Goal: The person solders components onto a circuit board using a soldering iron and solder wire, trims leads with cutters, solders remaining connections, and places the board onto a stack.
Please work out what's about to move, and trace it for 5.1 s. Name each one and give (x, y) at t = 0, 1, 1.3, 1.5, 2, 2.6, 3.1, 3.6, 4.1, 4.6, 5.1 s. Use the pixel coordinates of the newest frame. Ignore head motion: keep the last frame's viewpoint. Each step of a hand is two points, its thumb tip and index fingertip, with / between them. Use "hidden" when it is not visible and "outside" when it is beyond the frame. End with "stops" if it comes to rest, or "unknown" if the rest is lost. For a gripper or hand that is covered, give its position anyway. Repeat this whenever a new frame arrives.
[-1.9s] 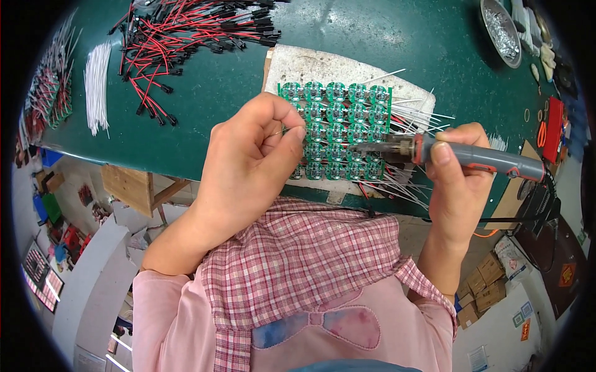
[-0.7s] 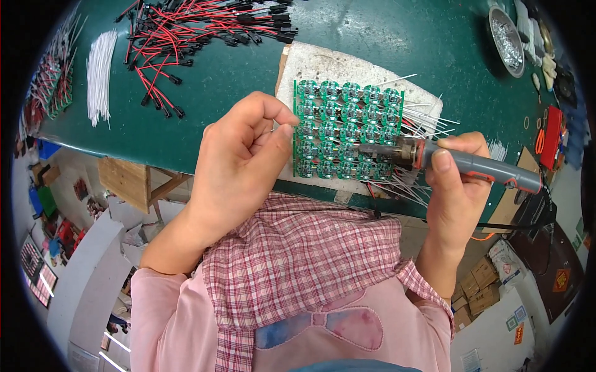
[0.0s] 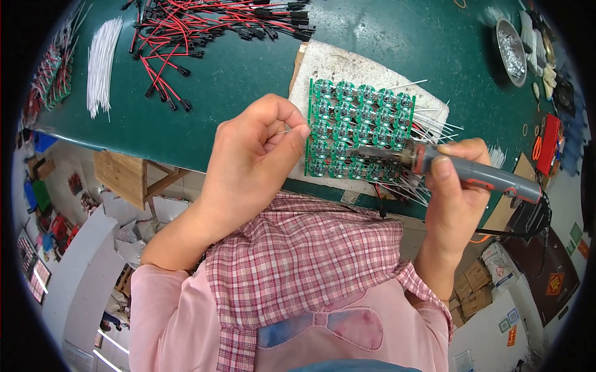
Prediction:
gray and red soldering iron: (448, 165) (430, 163) (416, 154) (415, 149) (422, 149) (416, 122) (417, 110) (434, 126) (443, 135) (421, 139) (418, 133)
thin solder wire: (305, 127) (292, 132) (296, 130) (299, 133) (290, 128) (295, 110) (301, 104) (288, 108) (285, 114) (298, 118) (306, 125)
left hand: (302, 133)/(295, 133) (288, 137)/(284, 136) (290, 136)/(286, 135) (294, 137)/(290, 135) (286, 131)/(287, 129) (291, 115)/(286, 115) (295, 106)/(293, 107) (281, 110)/(279, 111) (277, 116)/(275, 117) (290, 120)/(287, 123) (299, 127)/(297, 128)
right hand: (438, 157)/(448, 150) (413, 159)/(430, 147) (390, 153)/(408, 141) (389, 148)/(408, 134) (402, 147)/(417, 138) (395, 119)/(408, 111) (393, 106)/(404, 99) (414, 123)/(426, 113) (432, 125)/(440, 117) (400, 137)/(414, 125) (398, 132)/(410, 121)

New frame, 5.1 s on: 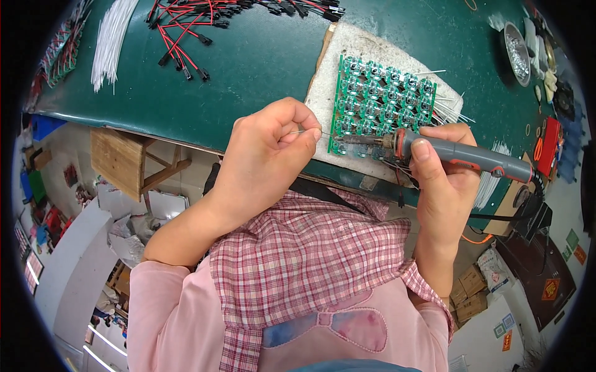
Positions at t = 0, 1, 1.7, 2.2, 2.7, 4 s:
gray and red soldering iron: (434, 149) (445, 150) (453, 165) (458, 156) (460, 166) (469, 170)
thin solder wire: (320, 132) (335, 132) (344, 138) (340, 140) (361, 142) (352, 132)
left hand: (313, 134)/(311, 134) (326, 134)/(324, 133) (333, 142)/(330, 139) (331, 141)/(330, 140) (349, 145)/(347, 143) (343, 136)/(345, 133)
right hand: (415, 146)/(426, 135) (424, 146)/(435, 137) (437, 160)/(446, 152) (445, 148)/(451, 146) (446, 160)/(454, 152) (468, 162)/(469, 155)

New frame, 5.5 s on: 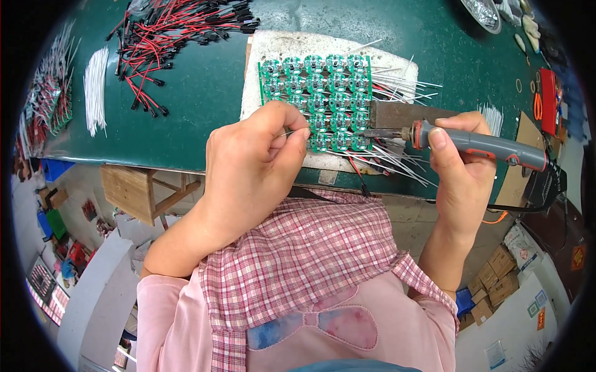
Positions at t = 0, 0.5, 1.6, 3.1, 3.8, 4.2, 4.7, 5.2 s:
gray and red soldering iron: (452, 140) (532, 152) (356, 47) (432, 105) (389, 194) (371, 185) (370, 153) (319, 112)
thin solder wire: (308, 130) (275, 131) hidden hidden hidden hidden hidden hidden
black-handled pliers: hidden hidden hidden (545, 172) (424, 143) (416, 142) (416, 146) (507, 85)
left hand: (300, 134)/(294, 132) (267, 133)/(268, 128) (340, 29)/(374, 42) (425, 102)/(426, 135) (395, 203)/(393, 217) (375, 184)/(382, 214) (376, 182)/(342, 172) (324, 109)/(339, 134)
right hand: (432, 132)/(444, 125) (532, 157)/(538, 143) (345, 246)/(343, 189) (564, 211)/(549, 218) (442, 219)/(431, 198) (436, 214)/(422, 193) (435, 214)/(435, 213) (515, 115)/(515, 129)

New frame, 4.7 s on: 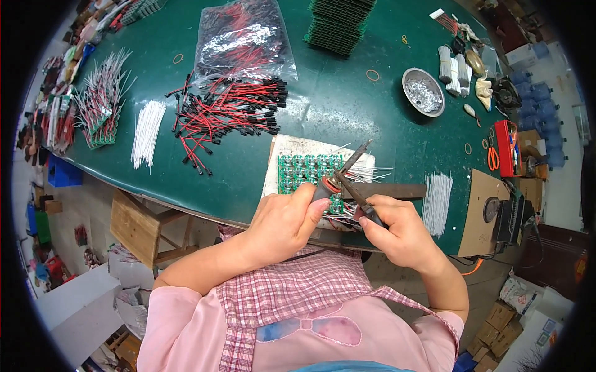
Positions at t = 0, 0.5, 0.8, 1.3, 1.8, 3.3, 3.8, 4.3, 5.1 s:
gray and red soldering iron: (322, 193) (297, 169) (320, 183) (348, 201) (307, 211) (312, 211) (310, 217) (324, 213) (338, 217)
thin solder wire: hidden hidden hidden hidden hidden (272, 169) (274, 169) (286, 169) (279, 165)
black-handled pliers: (359, 197) (441, 146) (476, 137) (473, 147) stops
left hand: (325, 205)/(309, 205) (298, 166)/(306, 181) (321, 182)/(331, 184) (352, 207)/(364, 213) (278, 251)/(279, 264) (268, 170)/(265, 172) (270, 173)/(268, 172) (280, 172)/(278, 170) (275, 167)/(271, 165)
right hand: (364, 224)/(369, 228) (441, 164)/(446, 175) (468, 152)/(473, 142) (381, 266)/(387, 206) (296, 247)/(291, 222) (301, 226)/(311, 209) (301, 225)/(307, 215) (313, 224)/(322, 209) (325, 227)/(338, 213)

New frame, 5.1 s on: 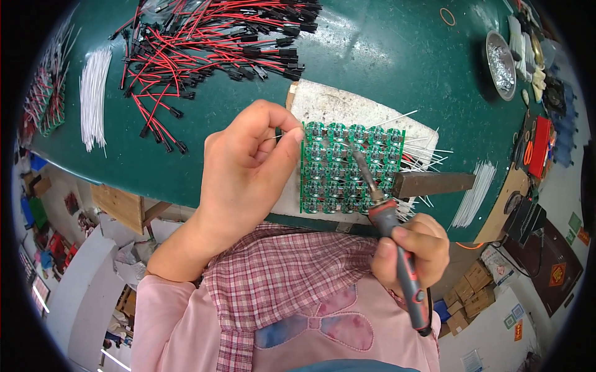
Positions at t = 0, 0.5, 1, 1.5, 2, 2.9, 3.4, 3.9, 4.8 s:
gray and red soldering iron: (391, 232) (383, 223) (401, 227) (392, 223) (415, 226) (410, 238) (401, 236) (397, 238) (383, 243)
thin solder wire: (303, 132) (334, 140) (347, 142) (353, 140) (369, 143) (368, 162) (365, 161) (347, 161) (324, 160)
left hand: (294, 136)/(289, 133) (327, 146)/(319, 143) (335, 143)/(333, 141) (342, 144)/(336, 140) (361, 148)/(355, 147) (356, 162)/(356, 163) (352, 158)/(351, 159) (335, 162)/(334, 163) (316, 165)/(311, 164)
right hand: (369, 238)/(396, 232) (363, 228)/(387, 222) (382, 230)/(407, 228) (373, 228)/(394, 226) (397, 225)/(423, 224) (392, 241)/(415, 238) (382, 238)/(404, 237) (378, 240)/(401, 238) (364, 246)/(387, 244)

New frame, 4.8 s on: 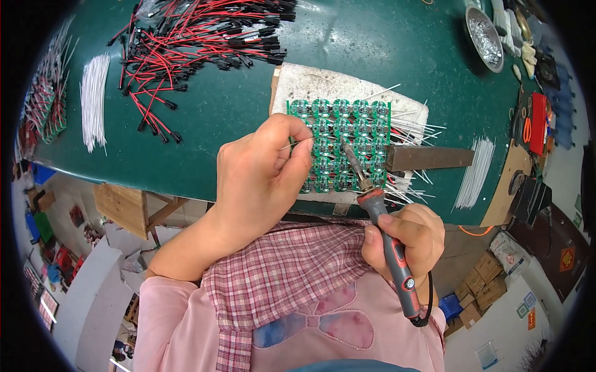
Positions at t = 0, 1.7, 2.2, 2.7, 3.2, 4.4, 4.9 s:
gray and red soldering iron: (380, 221) (351, 225) (339, 215) (348, 235) (338, 232) (373, 236) (371, 230)
thin solder wire: (312, 139) (278, 136) (280, 136) (268, 148) (282, 152) (299, 153) (319, 150)
left hand: (305, 146)/(300, 144) (269, 144)/(266, 139) (274, 141)/(269, 139) (262, 152)/(256, 150) (276, 157)/(271, 155) (295, 159)/(290, 156) (306, 151)/(305, 150)
right hand: (360, 226)/(383, 220) (332, 231)/(350, 224) (323, 221)/(336, 216) (332, 239)/(348, 235) (324, 235)/(338, 233) (353, 240)/(372, 237) (353, 233)/(373, 230)

